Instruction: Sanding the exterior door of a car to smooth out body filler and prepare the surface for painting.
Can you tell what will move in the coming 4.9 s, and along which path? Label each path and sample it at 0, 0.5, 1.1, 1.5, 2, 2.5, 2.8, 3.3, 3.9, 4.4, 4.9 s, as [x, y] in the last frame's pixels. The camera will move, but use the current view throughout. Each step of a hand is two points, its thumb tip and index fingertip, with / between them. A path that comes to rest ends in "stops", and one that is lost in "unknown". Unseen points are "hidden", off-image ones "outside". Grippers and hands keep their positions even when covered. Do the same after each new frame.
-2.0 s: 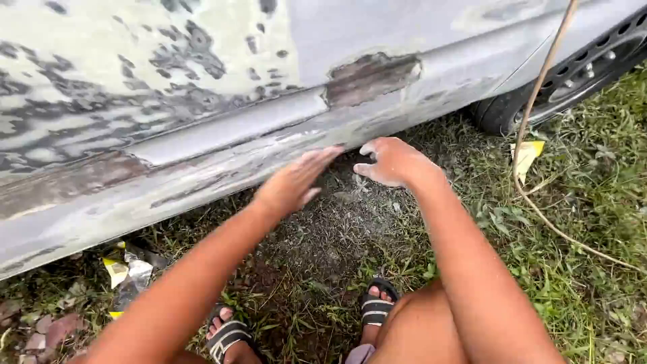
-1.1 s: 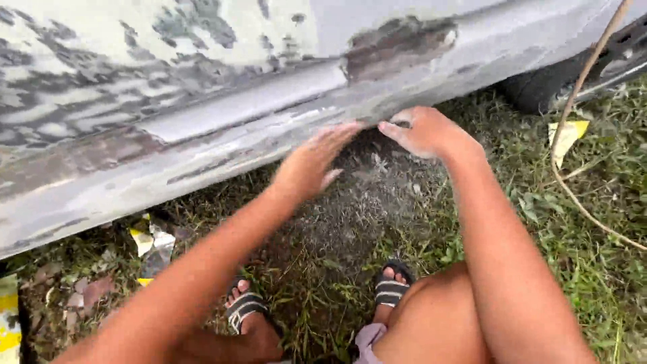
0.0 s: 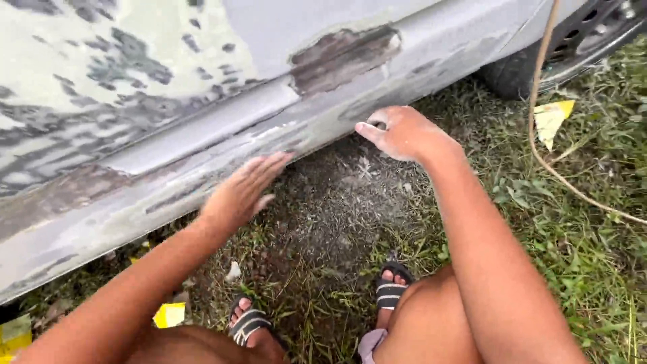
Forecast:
small piece of sandpaper: [289, 155] [218, 172] [318, 129] [294, 137] [170, 207] [273, 130] [165, 197] [271, 135] [328, 107] [197, 176] [208, 166]
left hand: [275, 204]/[287, 165] [214, 226]/[217, 181] [310, 178]/[321, 136] [288, 185]/[298, 145] [183, 244]/[169, 205] [277, 187]/[272, 142] [168, 248]/[162, 203] [265, 191]/[270, 147] [326, 166]/[328, 120] [202, 229]/[199, 181] [211, 212]/[209, 173]
right hand: [360, 123]/[372, 122] [350, 128]/[356, 123] [361, 150]/[368, 133] [338, 153]/[354, 136] [314, 165]/[327, 141] [312, 168]/[327, 145] [325, 159]/[336, 138] [329, 166]/[335, 143] [328, 163]/[334, 142] [334, 160]/[340, 137] [322, 156]/[330, 137]

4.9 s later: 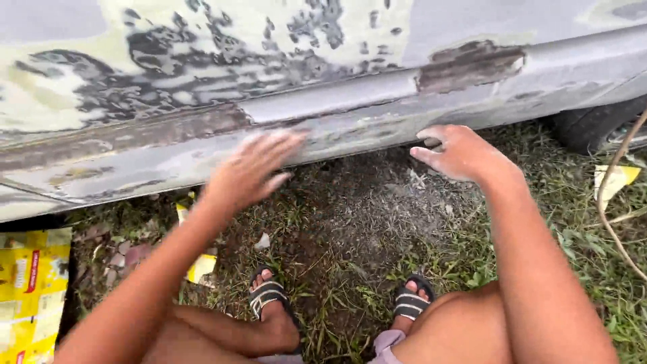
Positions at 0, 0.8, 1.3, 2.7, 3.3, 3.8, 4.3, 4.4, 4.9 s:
small piece of sandpaper: [302, 134] [386, 114] [443, 100] [307, 140] [306, 151] [337, 139] [232, 150] [225, 155] [201, 172]
left hand: [291, 178]/[302, 142] [290, 184]/[304, 146] [419, 163]/[442, 115] [295, 188]/[300, 148] [293, 196]/[302, 154] [327, 189]/[331, 142] [268, 187]/[248, 149] [342, 177]/[328, 129] [197, 217]/[201, 175]
right hand: [416, 152]/[422, 137] [424, 151]/[430, 134] [416, 154]/[426, 136] [397, 147]/[407, 139] [402, 147]/[408, 144] [421, 143]/[427, 134] [431, 144]/[437, 133] [434, 141]/[437, 133] [425, 138]/[431, 133]

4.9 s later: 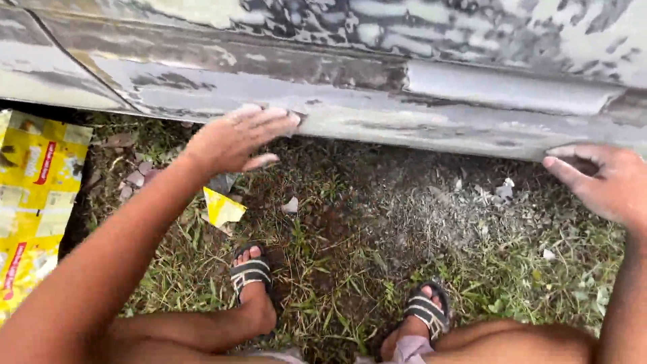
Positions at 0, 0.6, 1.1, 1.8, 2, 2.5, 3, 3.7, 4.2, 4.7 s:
small piece of sandpaper: [296, 120] [281, 115] hidden hidden hidden [326, 126] [350, 128] [383, 131] hidden hidden
left hand: [275, 167]/[297, 124] [246, 159]/[277, 121] [326, 174]/[367, 137] [309, 174]/[355, 135] [318, 178]/[354, 135] [288, 172]/[324, 134] [318, 173]/[356, 133] [352, 178]/[377, 139] [347, 171]/[376, 142] [359, 179]/[382, 147]
right hand: [548, 160]/[550, 156] [557, 167]/[562, 155] [538, 162]/[538, 159] [550, 162]/[548, 161] [543, 167]/[540, 165] [536, 168]/[536, 163] [520, 170]/[518, 161] [407, 156]/[399, 162] [386, 152]/[364, 158] [388, 138]/[374, 150]

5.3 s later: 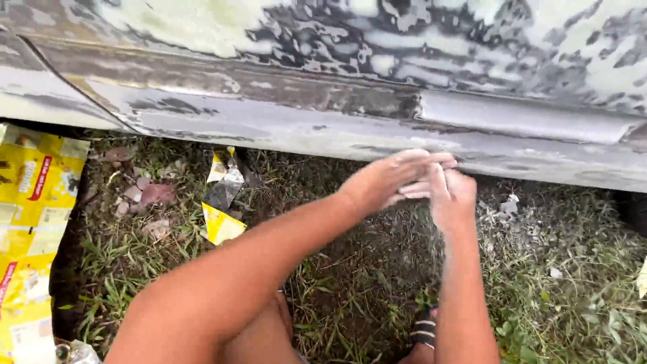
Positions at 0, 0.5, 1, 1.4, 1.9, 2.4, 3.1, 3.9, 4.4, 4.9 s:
small piece of sandpaper: [450, 161] [306, 136] [489, 160] [325, 136] [483, 168] [545, 168] [354, 133] hidden hidden [281, 132]
left hand: [404, 203]/[436, 171] [320, 189]/[324, 151] [447, 209]/[475, 172] [312, 181]/[314, 145] [442, 205]/[466, 175] [500, 215]/[532, 180] [357, 189]/[365, 138] [345, 147]/[308, 127] [362, 141]/[327, 131] [333, 140]/[292, 132]
right hand: [429, 170]/[413, 184] [324, 153]/[317, 164] [469, 169]/[452, 190] [314, 144]/[310, 172] [474, 172]/[452, 178] [523, 171]/[502, 185] [323, 166]/[339, 190] [351, 134]/[346, 137] [398, 85]/[370, 113] [376, 109]/[362, 127]

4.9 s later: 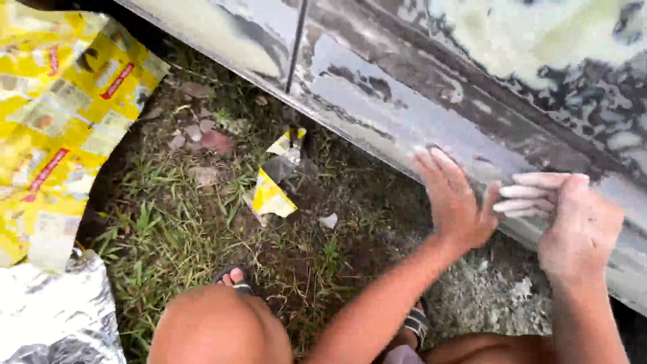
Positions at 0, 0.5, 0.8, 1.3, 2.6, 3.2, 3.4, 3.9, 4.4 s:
left hand: [498, 180]/[433, 154] [426, 165]/[379, 150] [411, 152]/[365, 139] [412, 167]/[371, 153] [384, 158]/[347, 140] [298, 102]/[269, 101] [391, 163]/[345, 143] [370, 139]/[326, 124] [331, 119]/[290, 106]
right hand: [577, 175]/[521, 179] [477, 156]/[446, 164] [459, 142]/[432, 150] [460, 150]/[433, 156] [409, 157]/[400, 163] [442, 157]/[426, 167] [440, 153]/[424, 162] [444, 152]/[426, 159] [440, 157]/[425, 158]

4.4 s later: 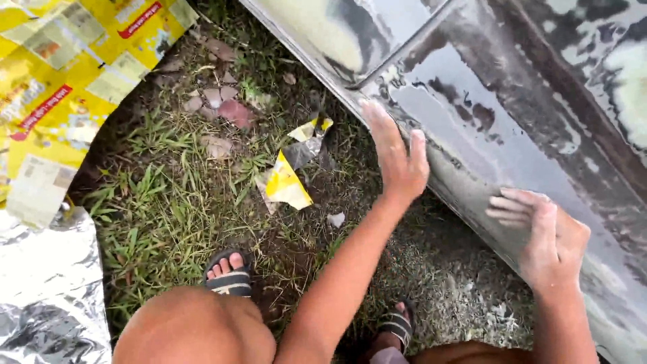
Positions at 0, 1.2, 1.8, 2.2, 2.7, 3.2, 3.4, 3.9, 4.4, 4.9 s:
left hand: [414, 131]/[373, 107] [422, 134]/[383, 115] [428, 134]/[381, 113] [418, 114]/[366, 92] [450, 155]/[406, 129] [487, 198]/[431, 161] [422, 121]/[380, 109] [390, 94]/[345, 77] [408, 109]/[358, 94] [428, 128]/[374, 107]
right hand: [543, 205]/[505, 194] [557, 224]/[509, 201] [552, 224]/[505, 195] [564, 225]/[510, 198] [573, 226]/[519, 200] [573, 217]/[516, 192] [586, 242]/[522, 205] [569, 234]/[512, 197] [586, 235]/[525, 204] [598, 250]/[538, 205]

